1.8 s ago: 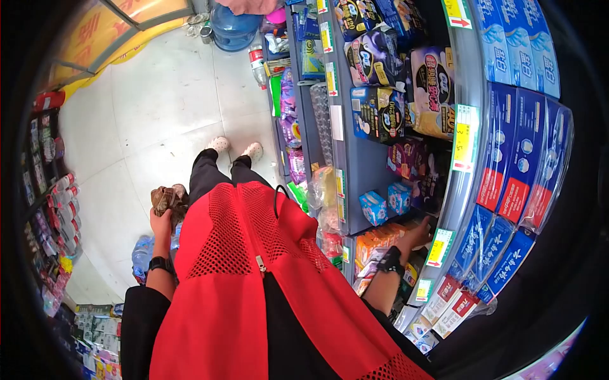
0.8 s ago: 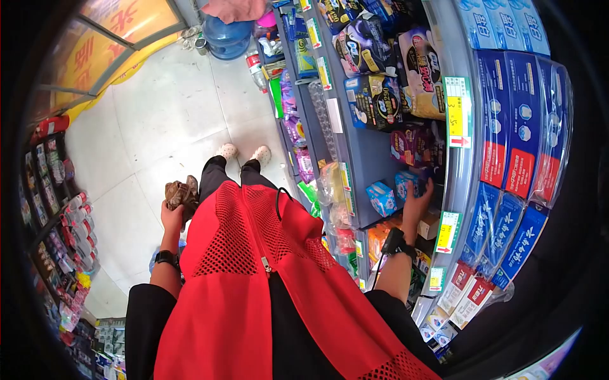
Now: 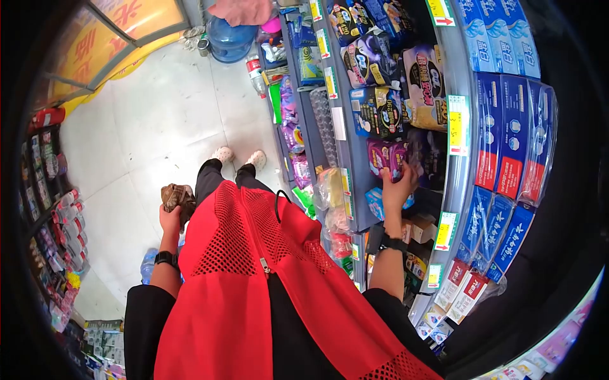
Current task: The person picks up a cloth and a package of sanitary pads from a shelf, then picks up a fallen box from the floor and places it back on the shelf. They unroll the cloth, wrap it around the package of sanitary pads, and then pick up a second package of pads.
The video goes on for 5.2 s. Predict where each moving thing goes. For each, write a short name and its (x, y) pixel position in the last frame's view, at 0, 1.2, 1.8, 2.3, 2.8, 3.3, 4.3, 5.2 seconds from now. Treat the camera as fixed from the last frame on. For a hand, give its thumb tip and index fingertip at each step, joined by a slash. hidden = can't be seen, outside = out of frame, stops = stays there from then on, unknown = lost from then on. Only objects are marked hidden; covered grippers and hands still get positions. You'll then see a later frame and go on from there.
brown patterned cloth: (177, 199) (184, 193) (178, 195) (178, 192) (179, 179) (179, 179) (181, 180) (183, 162)
small light blue pad pack: (375, 202) (375, 202) (375, 202) (375, 202) (375, 202) (383, 200) (392, 193) (392, 193)
small light blue pad pack: (408, 200) (408, 200) (408, 200) (408, 200) (408, 200) (408, 200) (412, 213) (378, 216)
black and purple pad package: (428, 158) (428, 158) (421, 160) (421, 165) (420, 169) (416, 166) stops
left hand: (178, 207)/(170, 202) (185, 203)/(178, 197) (178, 203)/(170, 199) (179, 200)/(170, 195) (180, 189)/(172, 182) (178, 188)/(172, 182) (178, 192)/(171, 184) (179, 173)/(173, 162)
right hand: (385, 170)/(404, 162) (402, 196)/(411, 197) (427, 175)/(439, 176) (418, 186)/(425, 189) (409, 206)/(424, 206) (378, 206)/(398, 203) (396, 218)/(419, 214) (369, 224)/(386, 218)

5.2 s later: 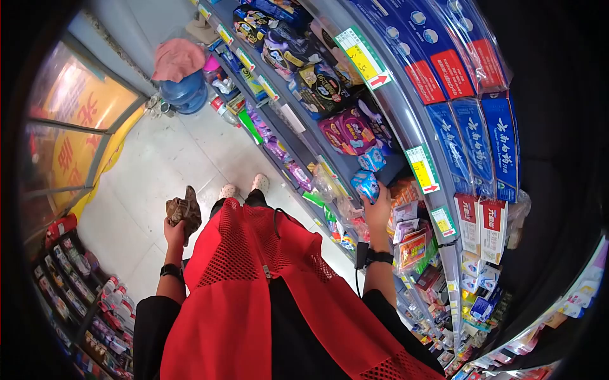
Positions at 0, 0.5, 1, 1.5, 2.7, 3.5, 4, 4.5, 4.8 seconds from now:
brown patterned cloth: (183, 212) (183, 225) (182, 219) (181, 217) (176, 195) (191, 208) (178, 235) (177, 252) (173, 244)
small light blue pad pack: (365, 185) (357, 170) stops
left hand: (183, 222)/(175, 215) (184, 233)/(176, 228) (182, 228)/(175, 222) (182, 227)/(175, 222) (177, 204)/(174, 190) (197, 210)/(193, 196) (179, 241)/(170, 230) (177, 256)/(168, 248) (173, 248)/(166, 240)
right hand: (364, 197)/(378, 183) (355, 181)/(367, 170) (352, 176)/(366, 167) (351, 178)/(376, 173) (292, 297)/(284, 300) (304, 299)/(304, 301) (472, 325)/(470, 332) (499, 306)/(495, 300) (491, 303)/(488, 307)

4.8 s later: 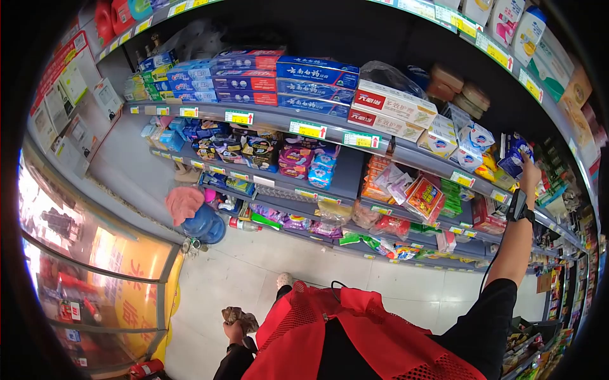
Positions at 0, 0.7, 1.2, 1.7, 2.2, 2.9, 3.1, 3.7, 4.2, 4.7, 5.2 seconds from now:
brown patterned cloth: (239, 318) (249, 235) (269, 236) (235, 224) (234, 237) (235, 235) (235, 234) (229, 241) (226, 241) (226, 237) (222, 242)
dark blue sanitary pad package: (515, 156) (295, 245) (257, 298) (238, 294) (254, 290) (257, 289) (257, 291) (254, 296) (251, 298) (248, 298) (247, 305)
magenta sanitary pad package: (295, 160) (295, 160) (295, 160) (295, 160) (295, 160) (295, 160) (295, 160) (301, 151) (308, 142) stops
black and purple pad package: (291, 138) (291, 138) (291, 138) (291, 138) (299, 134) (305, 129) (293, 129) stops
left hand: (239, 321)/(232, 318) (253, 245)/(245, 236) (269, 243)/(264, 229) (236, 232)/(230, 223) (238, 242)/(229, 238) (240, 241)/(230, 237) (239, 241)/(230, 236) (233, 246)/(224, 243) (230, 247)/(221, 243) (230, 244)/(221, 239) (227, 250)/(218, 243)
right hand: (523, 155)/(529, 163) (307, 263)/(321, 230) (279, 275)/(277, 264) (326, 174)/(342, 155) (320, 146)/(320, 122) (320, 133)/(326, 113) (291, 166)/(289, 142) (297, 154)/(294, 134) (298, 164)/(298, 136) (315, 178)/(312, 151) (317, 172)/(313, 142)

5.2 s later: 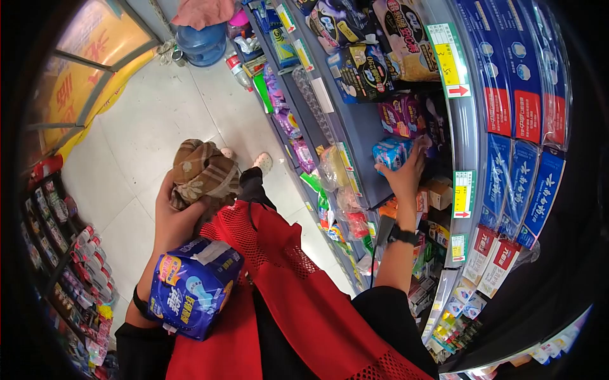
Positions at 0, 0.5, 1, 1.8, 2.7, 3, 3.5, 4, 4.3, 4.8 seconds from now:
brown patterned cloth: (204, 174) (260, 178) (229, 133) (151, 182) (163, 183) (159, 188) (156, 194) (163, 198) (169, 201) (169, 204)
dark blue sanitary pad package: (193, 287) (183, 300) (333, 197) (368, 124) (373, 122) (378, 119) (384, 125) stops
small light blue pad pack: (387, 155) (407, 171) (407, 171) (407, 171) (407, 171) (407, 171) (393, 163) (394, 157) (397, 155) (395, 161)
left hand: (205, 200)/(196, 167) (255, 206)/(251, 165) (223, 146)/(219, 122) (149, 183)/(148, 179) (161, 188)/(155, 182) (156, 192)/(151, 186) (152, 199)/(148, 193) (160, 206)/(155, 200) (166, 209)/(161, 205) (167, 211)/(161, 206)
right hand: (383, 166)/(419, 143) (217, 322)/(145, 287) (334, 249)/(391, 189) (366, 135)/(401, 116) (374, 135)/(403, 120) (378, 130)/(411, 118) (381, 173)/(422, 161) (384, 164)/(423, 154) (387, 160)/(424, 150) (393, 168)/(411, 161)

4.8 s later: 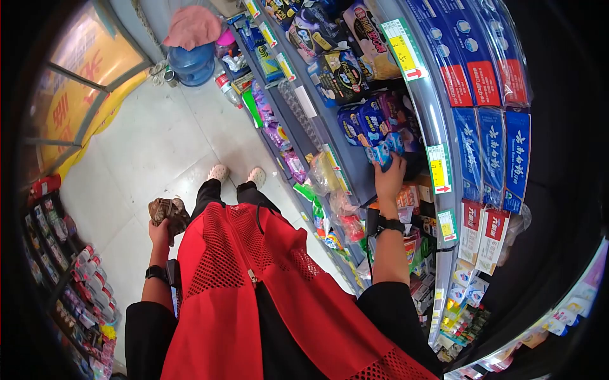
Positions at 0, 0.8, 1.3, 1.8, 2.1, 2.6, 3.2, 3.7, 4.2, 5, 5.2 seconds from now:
brown patterned cloth: (168, 214) (167, 217) (173, 221) (166, 210) (159, 203) (151, 178) (145, 182) (115, 182) (125, 155) (130, 207) (146, 242)
left hand: (166, 220)/(161, 216) (165, 223)/(160, 219) (172, 228)/(168, 225) (165, 216)/(160, 213) (158, 209)/(152, 205) (150, 186)/(144, 177) (140, 188)/(136, 172) (117, 184)/(114, 173) (119, 162)/(119, 147) (120, 225)/(118, 222) (142, 248)/(140, 246)
right hand: (377, 162)/(394, 154) (394, 156)/(407, 152) (389, 154)/(399, 144) (394, 159)/(405, 149) (362, 206)/(366, 202) (288, 276)/(289, 276) (250, 298)/(250, 299) (187, 296)/(184, 296) (238, 262)/(238, 259) (416, 148)/(415, 148) (414, 137)/(413, 138)

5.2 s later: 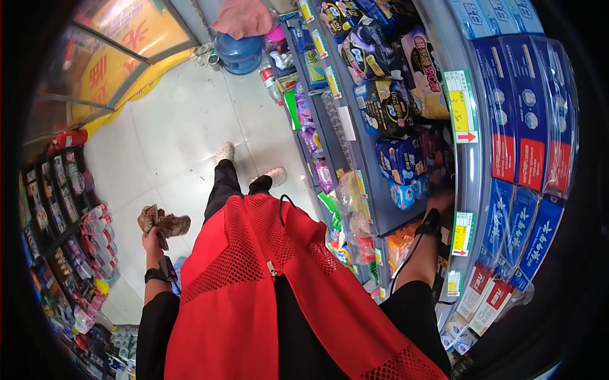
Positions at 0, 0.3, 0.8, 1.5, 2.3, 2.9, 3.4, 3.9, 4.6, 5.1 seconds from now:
brown patterned cloth: (162, 223) (173, 222) (170, 196) (175, 208) (177, 204) (181, 196) (189, 179) (216, 157) (209, 165) (209, 169)
flat pale pink packet: (414, 257) (414, 257) (414, 257) (414, 257) (414, 257) (414, 257) (414, 257) (415, 275) (405, 214) (407, 215)
flat pink and white packet: (408, 268) (408, 268) (408, 268) (408, 268) (408, 268) (408, 268) (408, 268) (408, 268) (408, 268) (407, 250)
left hand: (157, 228)/(154, 225) (166, 228)/(164, 225) (165, 207)/(161, 203) (169, 218)/(165, 214) (171, 211)/(167, 207) (173, 206)/(169, 201) (184, 183)/(180, 176) (203, 163)/(199, 152) (199, 173)/(194, 162) (204, 175)/(200, 163)
right hand: (447, 178)/(446, 178) (447, 176)/(446, 176) (436, 158)/(440, 160) (390, 156)/(425, 138) (390, 200)/(426, 192) (393, 188)/(427, 186) (402, 269)/(423, 281) (409, 278)/(423, 274) (397, 226)/(415, 220) (411, 253)/(420, 256)

